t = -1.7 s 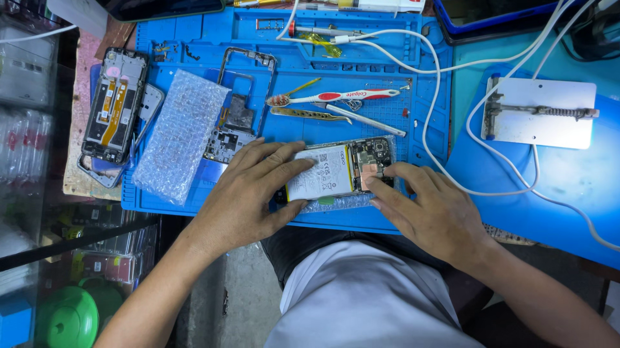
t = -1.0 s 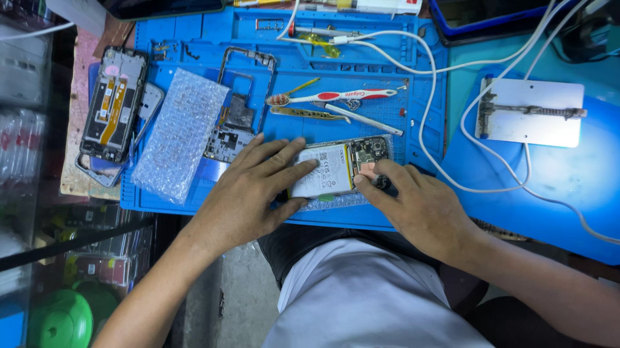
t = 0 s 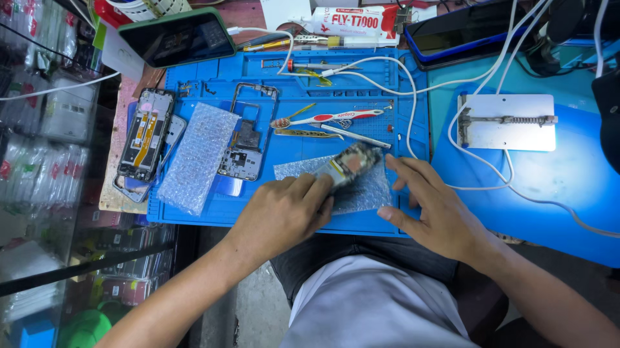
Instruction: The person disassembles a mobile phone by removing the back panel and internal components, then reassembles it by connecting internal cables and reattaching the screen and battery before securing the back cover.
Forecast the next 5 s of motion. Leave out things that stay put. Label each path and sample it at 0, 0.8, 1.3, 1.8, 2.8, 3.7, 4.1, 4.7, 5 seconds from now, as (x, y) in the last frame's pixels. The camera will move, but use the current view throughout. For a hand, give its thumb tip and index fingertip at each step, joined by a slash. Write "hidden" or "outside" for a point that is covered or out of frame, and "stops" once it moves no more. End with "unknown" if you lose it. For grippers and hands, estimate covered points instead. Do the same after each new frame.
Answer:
opened Oppo smartphone: (334, 172) (324, 200) (329, 193) (330, 193) (336, 181) (317, 180) stops
left hand: (326, 205)/(321, 186) (294, 216)/(275, 182) (308, 221)/(299, 196) (307, 224)/(301, 193) (308, 197)/(298, 184) (310, 190)/(301, 177) stops
right hand: (383, 215)/(389, 158) (361, 209)/(353, 192) (366, 207)/(353, 192) (365, 209)/(352, 191) (315, 127)/(317, 120) (340, 190)/(327, 177) stops

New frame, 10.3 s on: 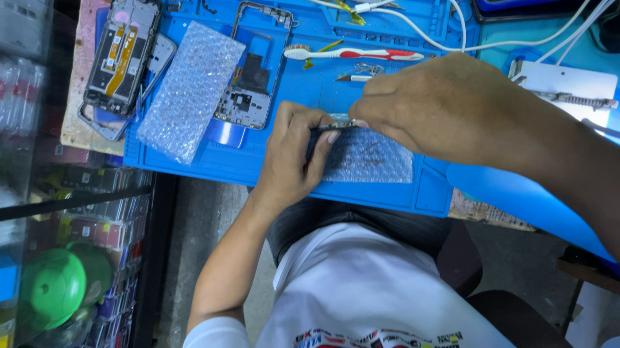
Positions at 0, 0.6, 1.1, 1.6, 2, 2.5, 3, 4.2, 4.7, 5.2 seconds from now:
opened Oppo smartphone: (346, 125) (375, 127) (386, 120) (375, 149) (370, 159) (369, 158) (363, 152) (366, 90) stops
white charging cable: (464, 41) (464, 41) (497, 98) (558, 117) (539, 97) (542, 91) (561, 79) outside outside outside
left hand: (334, 132)/(324, 118) (333, 136)/(324, 121) (341, 130)/(333, 116) (327, 170)/(331, 161) (324, 178)/(332, 170) (320, 178)/(328, 168) (317, 173)/(322, 162) (338, 93)/(327, 58) (336, 92)/(326, 63) (337, 92)/(327, 65)
right hand: (374, 129)/(365, 116) outside outside (463, 166)/(463, 124) (453, 161)/(446, 143) (456, 161)/(445, 147) (453, 156)/(442, 143) (400, 100)/(397, 69) (399, 98)/(397, 71) (397, 99)/(396, 75)

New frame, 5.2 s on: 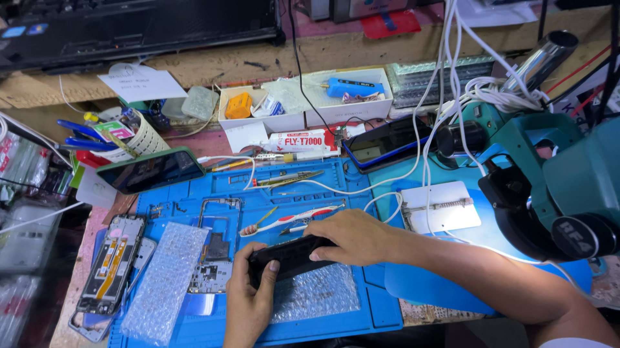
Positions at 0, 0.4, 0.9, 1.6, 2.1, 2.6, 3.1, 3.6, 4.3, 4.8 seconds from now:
white charging cable: (387, 194) (383, 207) (389, 195) (389, 197) (389, 197) (388, 197) (379, 201) (374, 203) (366, 208) (374, 202)
left hand: (275, 266)/(265, 248) (275, 265)/(265, 248) (278, 262)/(269, 243) (279, 260)/(270, 243) (279, 262)/(270, 244) (278, 262)/(269, 244) (272, 261)/(260, 244) (272, 264)/(260, 246) (215, 266)/(256, 243) (214, 265)/(260, 240)
right hand: (315, 262)/(312, 244) (315, 261)/(314, 239) (317, 259)/(313, 237) (316, 260)/(311, 238) (316, 261)/(312, 239) (316, 260)/(311, 236) (311, 259)/(307, 235) (308, 263)/(309, 241) (312, 214)/(300, 229) (329, 186)/(300, 221)

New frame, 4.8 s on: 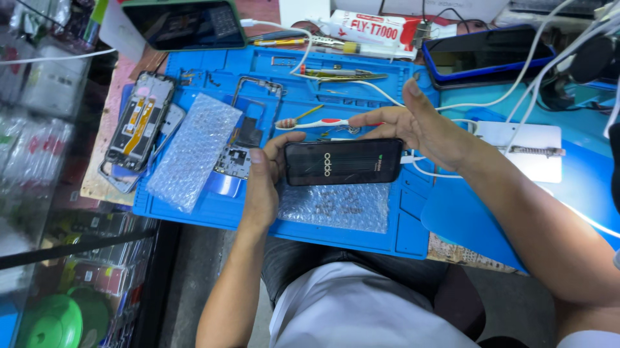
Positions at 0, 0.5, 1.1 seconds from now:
left hand: (251, 149)/(302, 135) (251, 151)/(300, 137) (299, 147)/(304, 131)
right hand: (412, 84)/(352, 125) (405, 93)/(351, 131) (370, 137)/(354, 130)

